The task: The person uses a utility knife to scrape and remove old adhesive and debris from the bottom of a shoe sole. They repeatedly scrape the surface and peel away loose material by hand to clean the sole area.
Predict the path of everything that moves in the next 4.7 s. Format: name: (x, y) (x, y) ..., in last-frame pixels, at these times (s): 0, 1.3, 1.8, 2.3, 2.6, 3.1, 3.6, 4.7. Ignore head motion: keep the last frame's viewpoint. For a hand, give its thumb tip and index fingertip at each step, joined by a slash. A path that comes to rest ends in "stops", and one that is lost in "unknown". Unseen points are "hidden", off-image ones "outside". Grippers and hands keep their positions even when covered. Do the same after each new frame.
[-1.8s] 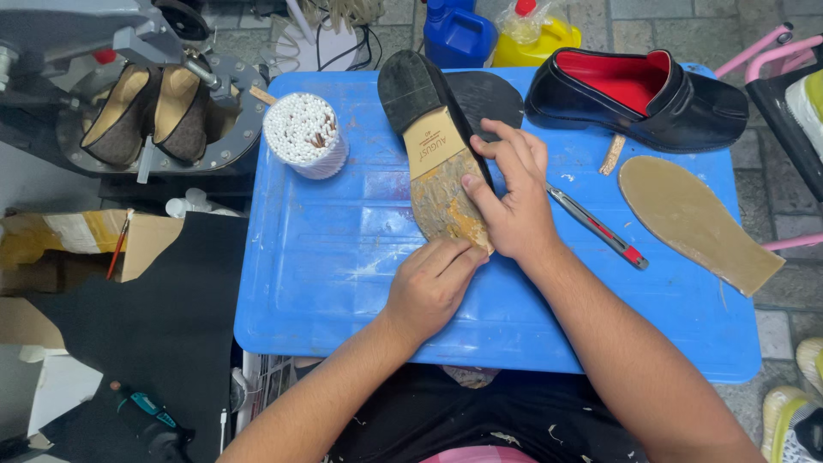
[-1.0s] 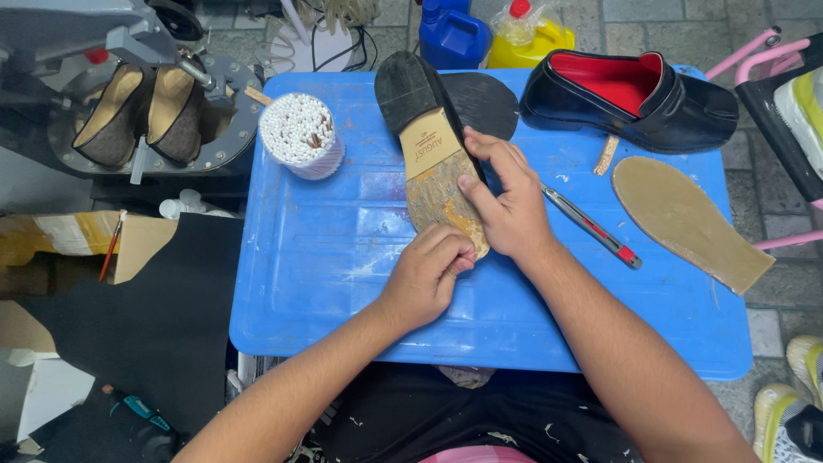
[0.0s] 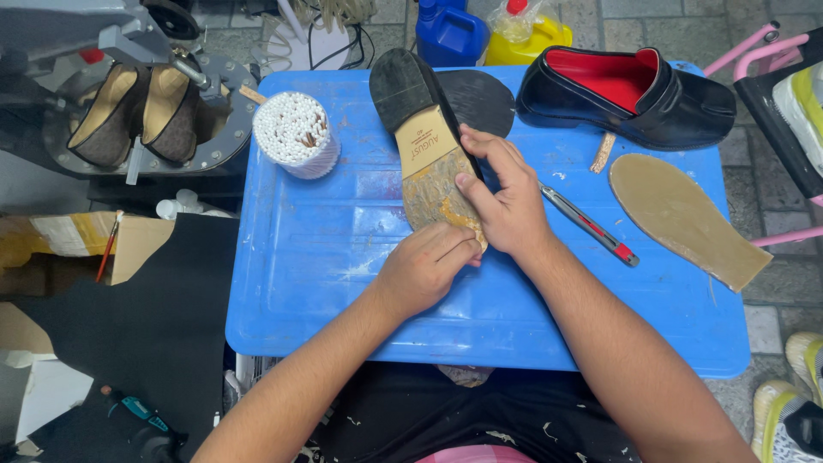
black loafer with stripped tan sole: (428, 149) (431, 153) (433, 159) (450, 177) (443, 229) (392, 232) (393, 228) (390, 218)
left hand: (473, 264)/(475, 251) (482, 267)/(474, 258) (470, 245)/(476, 230) (447, 214)/(444, 141) (438, 243)/(487, 186) (392, 271)/(412, 179) (442, 268)/(418, 174) (491, 244)/(485, 163)
right hand: (462, 176)/(464, 146) (469, 176)/(463, 145) (477, 172)/(465, 138) (498, 189)/(483, 150) (494, 228)/(477, 189) (509, 227)/(506, 210) (506, 227)/(508, 213) (507, 227)/(508, 198)

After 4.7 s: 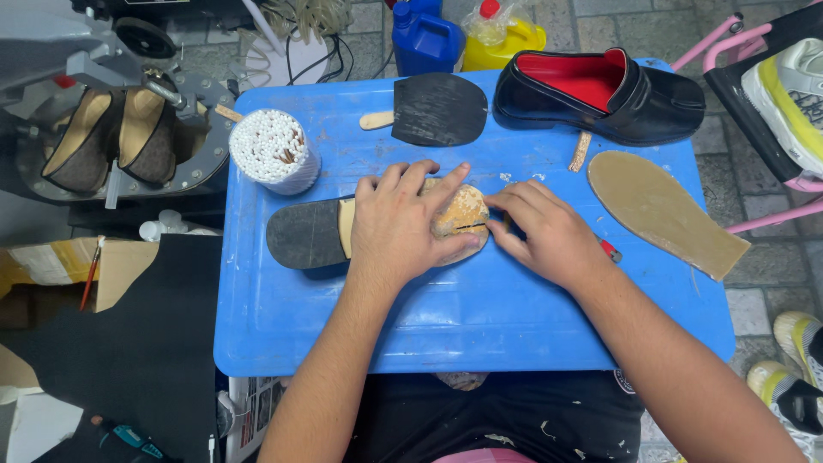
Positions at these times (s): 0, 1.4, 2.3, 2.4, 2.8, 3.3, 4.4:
black loafer with stripped tan sole: (375, 226) (374, 236) (378, 242) stops
left hand: (477, 246)/(466, 167) (478, 250)/(465, 172) (482, 244)/(467, 173) (480, 240)/(465, 170) (477, 239)/(461, 168) (481, 238)/(463, 171) (447, 239)/(441, 177)
right hand: (492, 229)/(491, 201) (491, 232)/(493, 206) (506, 223)/(501, 222) (507, 230)/(507, 230) (505, 224)/(509, 212) (491, 226)/(498, 218) (494, 227)/(500, 217)

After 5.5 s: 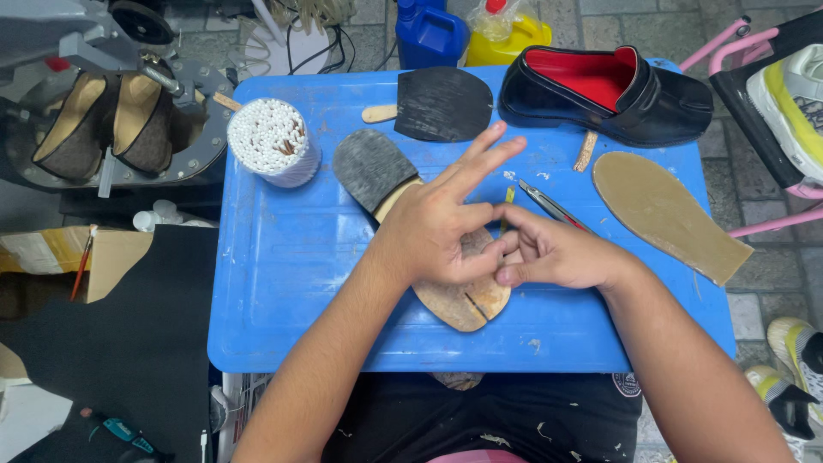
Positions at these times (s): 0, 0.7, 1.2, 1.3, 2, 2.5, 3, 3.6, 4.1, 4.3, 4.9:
black loafer with stripped tan sole: (419, 229) (462, 171) (493, 145) (467, 164) (429, 185) (432, 189) (417, 204) (476, 210) stops
black loafer with red lining: (606, 96) (606, 96) (606, 96) (606, 96) (606, 96) (571, 76) (369, 101) (388, 107) stops
black rubber half-sole piece: (444, 104) (419, 123) (405, 134) (388, 149) (381, 170) stops
left hand: (503, 242)/(490, 227) (379, 105)/(387, 72) (417, 178)/(399, 140) (401, 195)/(382, 158) (417, 192)/(400, 145) (414, 196)/(408, 149) (391, 201)/(390, 156) (457, 204)/(435, 163) (473, 274)/(462, 248) (489, 279)/(479, 251) (486, 266)/(482, 247)
right hand: (500, 277)/(473, 228) (536, 268)/(504, 176) (537, 251)/(526, 153) (511, 263)/(498, 169) (566, 178)/(602, 106) (567, 127)/(594, 64) (405, 129)/(397, 73) (496, 226)/(506, 155) (509, 249)/(510, 192) (502, 252)/(496, 210) (494, 288)/(492, 252)

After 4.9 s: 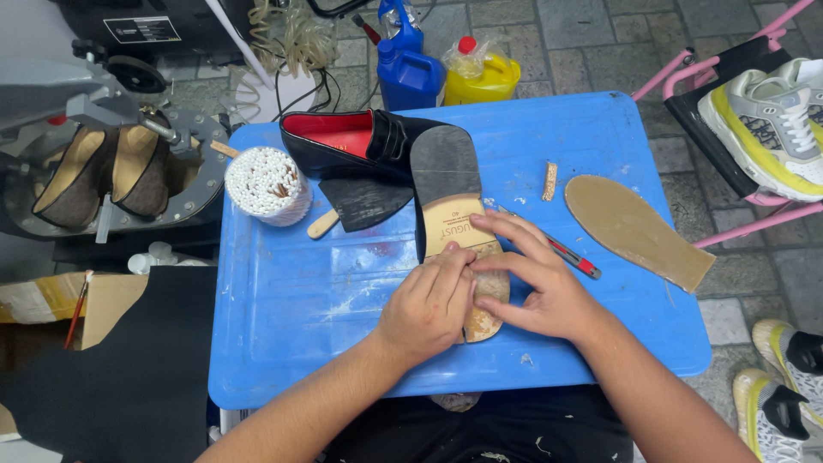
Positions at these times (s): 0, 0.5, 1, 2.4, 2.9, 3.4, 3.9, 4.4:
black loafer with stripped tan sole: (455, 233) (453, 227) (460, 226) (463, 219) (460, 219) (469, 216) stops
left hand: (470, 282)/(465, 264) (463, 272)/(461, 263) (487, 289)/(470, 260) (483, 290)/(454, 244) (480, 286)/(478, 257) (485, 274)/(484, 269) (502, 265)/(508, 249) (505, 264)/(510, 250)
right hand: (480, 302)/(475, 268) (469, 280)/(473, 268) (478, 260)/(485, 262) (480, 263)/(482, 261) (497, 248)/(499, 248) (532, 217)/(506, 206) (550, 212)/(506, 197) (532, 219)/(505, 196)

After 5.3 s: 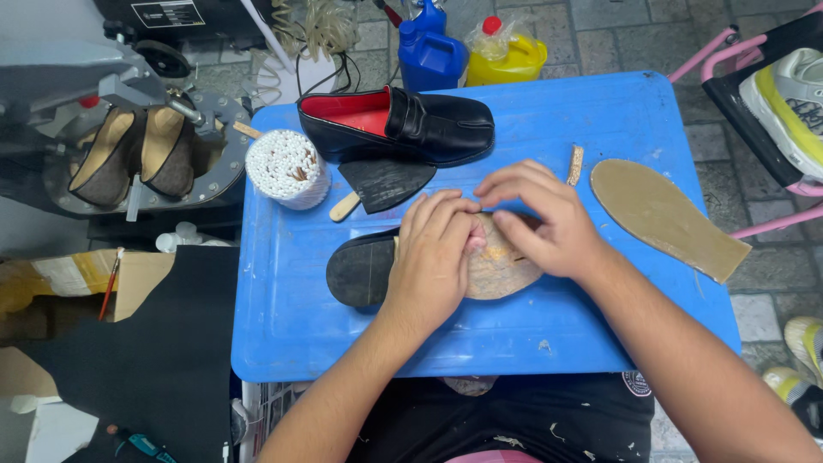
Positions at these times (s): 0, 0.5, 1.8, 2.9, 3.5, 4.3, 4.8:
left hand: (481, 237)/(477, 226) (477, 208)/(472, 207) (473, 242)/(486, 234) (477, 246)/(477, 240) (478, 240)/(475, 223) (479, 229)/(478, 200) (482, 229)/(483, 218)
right hand: (499, 215)/(487, 199) (482, 233)/(485, 224) (520, 193)/(509, 195) (512, 197)/(506, 192) (506, 205)/(502, 198) (502, 211)/(501, 203) (503, 211)/(504, 203)

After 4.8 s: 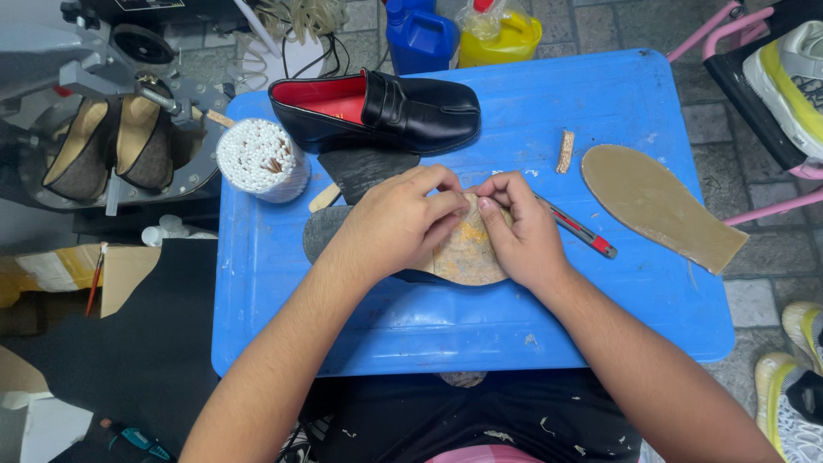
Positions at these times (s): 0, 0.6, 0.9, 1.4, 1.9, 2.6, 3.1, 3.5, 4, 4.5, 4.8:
left hand: (458, 223)/(459, 211) (480, 216)/(487, 189) (465, 226)/(475, 195) (471, 186)/(466, 171) (469, 215)/(462, 211) (465, 228)/(462, 216) (468, 250)/(465, 233) (464, 258)/(460, 232) (471, 241)/(469, 230) (462, 242)/(467, 229) (469, 236)/(471, 209)
right hand: (483, 202)/(483, 194) (491, 198)/(489, 192) (495, 202)/(494, 185) (489, 209)/(493, 191) (506, 216)/(505, 183) (499, 215)/(497, 186) (478, 211)/(475, 185) (479, 207)/(481, 184) (481, 206)/(487, 181) (483, 198)/(496, 176) (483, 198)/(492, 174)

